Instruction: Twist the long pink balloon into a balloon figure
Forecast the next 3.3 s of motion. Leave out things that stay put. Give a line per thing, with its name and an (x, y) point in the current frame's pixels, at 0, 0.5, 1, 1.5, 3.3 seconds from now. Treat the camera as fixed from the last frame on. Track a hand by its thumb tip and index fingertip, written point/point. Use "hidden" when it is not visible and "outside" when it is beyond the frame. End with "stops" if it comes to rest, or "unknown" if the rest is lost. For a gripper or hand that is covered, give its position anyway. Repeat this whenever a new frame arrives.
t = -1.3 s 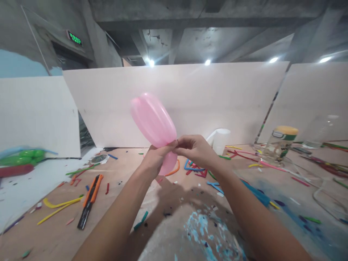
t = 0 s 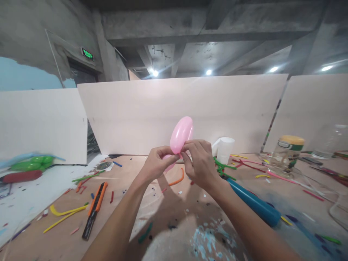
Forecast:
pink balloon: (181, 136) (181, 133) (186, 139) (208, 193) (193, 141)
left hand: (180, 156)/(182, 155) (176, 153)/(178, 155) (174, 149)/(177, 149) (180, 160)/(178, 160) (182, 159)/(180, 147)
right hand: (184, 153)/(182, 152) (182, 150)/(188, 138) (175, 159)/(178, 150) (187, 157)/(180, 152) (182, 153)/(184, 157)

